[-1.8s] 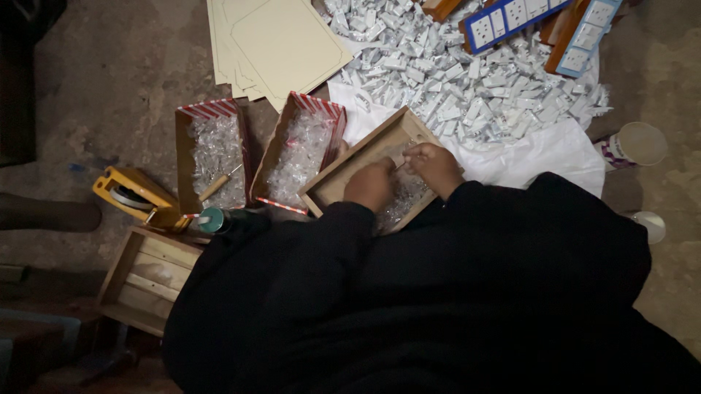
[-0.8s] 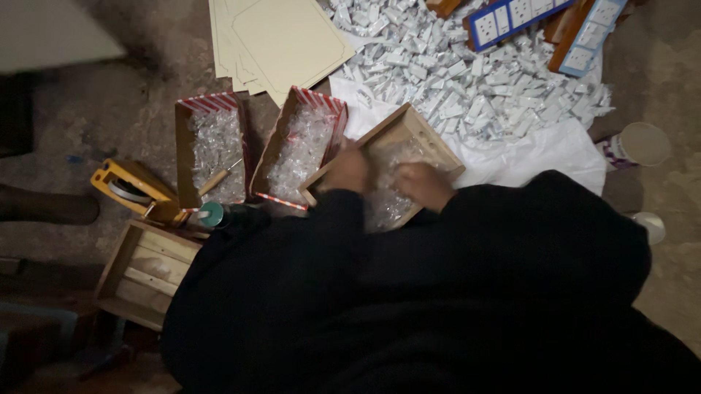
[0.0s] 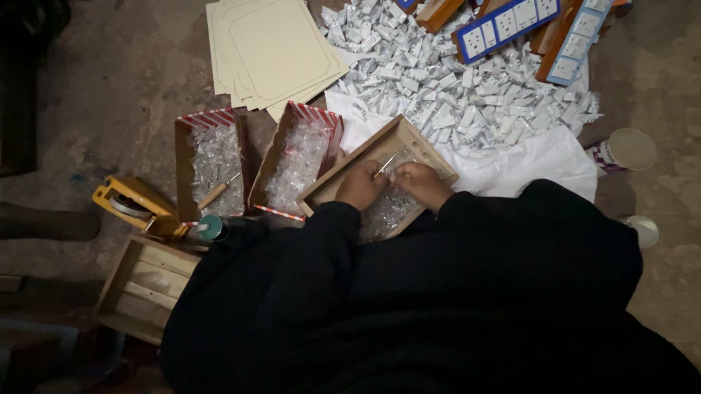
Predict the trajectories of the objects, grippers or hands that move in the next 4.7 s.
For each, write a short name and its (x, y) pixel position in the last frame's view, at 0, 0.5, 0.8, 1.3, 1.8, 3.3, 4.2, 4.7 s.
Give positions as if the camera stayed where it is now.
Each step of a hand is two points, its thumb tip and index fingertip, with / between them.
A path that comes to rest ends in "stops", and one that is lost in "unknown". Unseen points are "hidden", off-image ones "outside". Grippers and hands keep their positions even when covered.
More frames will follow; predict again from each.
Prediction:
thin metal screwdriver: (383, 167) (372, 164) (364, 162) (387, 167) hidden (397, 176) (388, 164) (388, 164)
left hand: (382, 180)/(379, 182) (373, 165)/(368, 167) (365, 171)/(358, 168) (385, 177)/(383, 177) (280, 180)/(275, 178) (399, 191)/(396, 187) (391, 178)/(386, 175) (294, 157)/(294, 156)
right hand: (394, 180)/(393, 183) (393, 179)/(394, 184) (398, 175)/(397, 178) (395, 182)/(393, 183) (409, 169)/(408, 160) (404, 182)/(403, 184) (397, 184)/(391, 170) (405, 181)/(401, 161)

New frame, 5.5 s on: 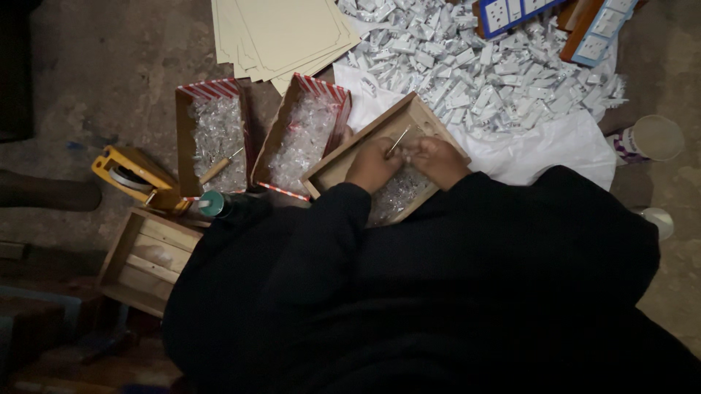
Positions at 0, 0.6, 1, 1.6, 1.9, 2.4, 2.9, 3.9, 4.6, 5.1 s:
thin metal screwdriver: (395, 143) (405, 150) (407, 154) (400, 151) (395, 146) (387, 139) (407, 153) hidden (389, 144) (391, 146)
left hand: (400, 157)/(394, 160) (398, 161)/(401, 153) (397, 164)/(400, 162) (401, 156)/(396, 147) (396, 158)/(389, 154) (394, 153)/(390, 145) (407, 163)/(404, 164) (287, 144)/(285, 141) (393, 154)/(392, 157) (394, 158)/(387, 162)
right hand: (409, 158)/(406, 148) (423, 141)/(418, 145) (417, 148)/(415, 147) (407, 145)/(406, 146) (407, 152)/(410, 159) (403, 165)/(403, 165) (412, 163)/(409, 160) (408, 156)/(405, 152) (402, 154)/(399, 149) (402, 157)/(400, 158)

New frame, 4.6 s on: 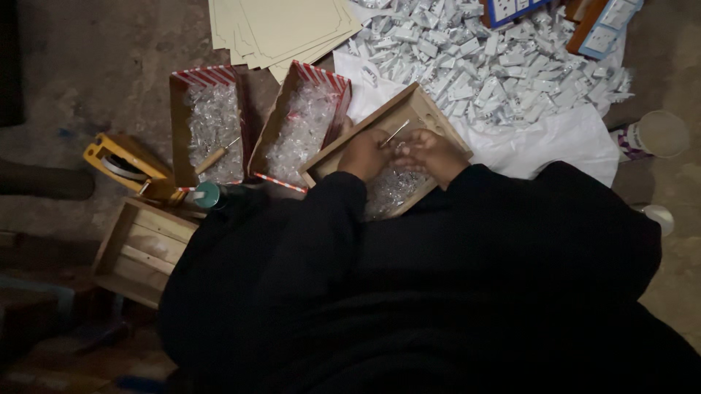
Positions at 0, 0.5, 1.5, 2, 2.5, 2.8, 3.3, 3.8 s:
thin metal screwdriver: (391, 137) (393, 139) hidden hidden (374, 150) (378, 143) (389, 139) (396, 140)
left hand: (395, 147)/(394, 150) (396, 151)/(389, 155) (357, 127)/(348, 126) (350, 139)/(347, 133) (368, 160)/(376, 143) (383, 157)/(381, 143) (387, 155)/(388, 154) (395, 156)/(392, 154)
right hand: (404, 147)/(401, 142) (404, 150)/(402, 151) (410, 158)/(405, 153) (426, 137)/(421, 127) (419, 177)/(415, 165) (406, 160)/(411, 158) (406, 149)/(409, 160) (404, 143)/(409, 153)

